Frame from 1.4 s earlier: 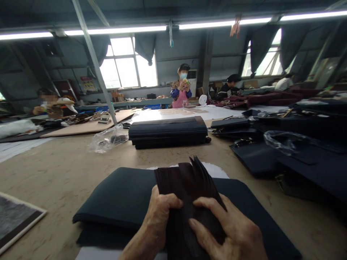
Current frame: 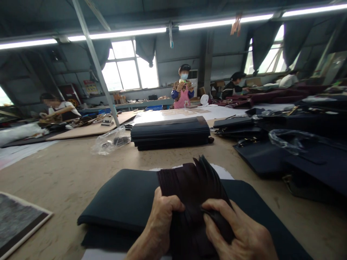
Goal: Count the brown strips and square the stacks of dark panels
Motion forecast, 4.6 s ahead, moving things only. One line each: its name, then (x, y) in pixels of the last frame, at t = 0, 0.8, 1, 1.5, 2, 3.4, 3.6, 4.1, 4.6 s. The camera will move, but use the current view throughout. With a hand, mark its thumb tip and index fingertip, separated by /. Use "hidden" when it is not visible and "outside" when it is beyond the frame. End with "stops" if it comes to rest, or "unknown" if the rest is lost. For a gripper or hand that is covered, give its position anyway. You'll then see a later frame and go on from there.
bundle of brown strips: (192, 207) (191, 206) (192, 205) (191, 209) (192, 209) (186, 206) (185, 206) stops
left hand: (180, 204)/(175, 192) (185, 203)/(180, 190) (189, 202)/(183, 191) (184, 197)/(172, 187) (184, 197)/(173, 188) (179, 191)/(173, 188) (174, 184)/(172, 186) (173, 186)/(175, 188) (172, 182)/(177, 184)
right hand: (210, 214)/(205, 206) (206, 218)/(205, 204) (211, 212)/(209, 203) (244, 187)/(246, 176) (222, 220)/(234, 235) (201, 219)/(198, 207) (199, 218)/(200, 208) (208, 211)/(200, 201) (197, 215)/(198, 207)

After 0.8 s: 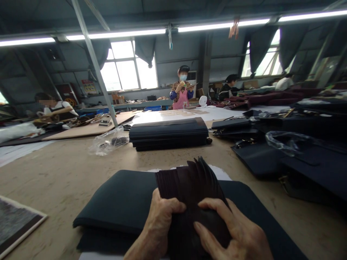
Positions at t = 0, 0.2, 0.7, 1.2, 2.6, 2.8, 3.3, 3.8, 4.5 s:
bundle of brown strips: (190, 208) (191, 207) (190, 211) (191, 211) (185, 207) (184, 208) stops
left hand: (184, 204)/(179, 191) (188, 204)/(182, 193) (184, 198)/(171, 188) (183, 198)/(172, 190) (178, 192)/(172, 189) (173, 185)/(172, 187) (172, 187)/(175, 189) (171, 183)/(176, 185) (172, 187)/(173, 187)
right hand: (205, 220)/(204, 206) (210, 214)/(208, 204) (243, 188)/(245, 177) (221, 222)/(233, 237) (200, 221)/(197, 209) (198, 220)/(199, 210) (207, 213)/(200, 203) (197, 217)/(197, 208) (195, 219)/(194, 209)

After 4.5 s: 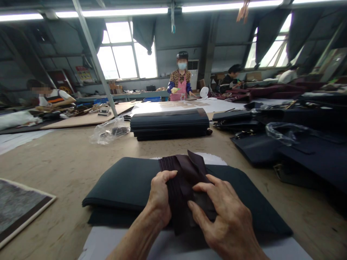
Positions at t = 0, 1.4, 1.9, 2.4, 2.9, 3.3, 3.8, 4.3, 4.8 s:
right hand: (198, 198)/(197, 189) (198, 196)/(193, 191) (240, 176)/(243, 169) (199, 198)/(199, 187) (202, 197)/(195, 189) (189, 204)/(195, 189) stops

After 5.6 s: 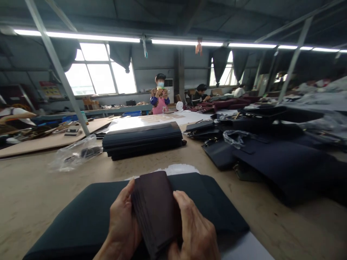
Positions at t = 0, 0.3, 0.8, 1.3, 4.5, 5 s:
stack of dark green panels: (117, 206) (117, 206) (154, 209) (156, 202) (139, 207) (144, 204)
left hand: (140, 183)/(152, 180) (155, 186)/(163, 185) (187, 248)/(182, 199) outside/(123, 211) unknown
right hand: (177, 232)/(175, 193) (212, 191)/(217, 175) (185, 197)/(185, 186) (182, 194)/(181, 190) (216, 180)/(221, 188) (206, 173)/(211, 186)

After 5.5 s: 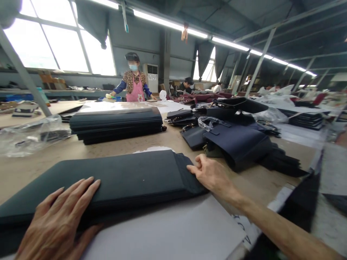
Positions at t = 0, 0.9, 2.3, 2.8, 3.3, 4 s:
stack of dark green panels: (117, 184) (116, 183) (116, 174) (125, 169) (123, 172) (109, 177)
right hand: (189, 167)/(193, 164) (197, 185)/(188, 172) (184, 181)/(175, 183) (180, 175)/(173, 180) (180, 178)/(171, 176) (184, 190)/(182, 191)

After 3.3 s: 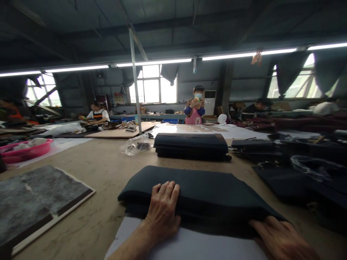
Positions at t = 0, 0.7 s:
stack of dark green panels: (195, 194) (184, 193)
right hand: (268, 234)/(251, 225) (274, 257)/(270, 256)

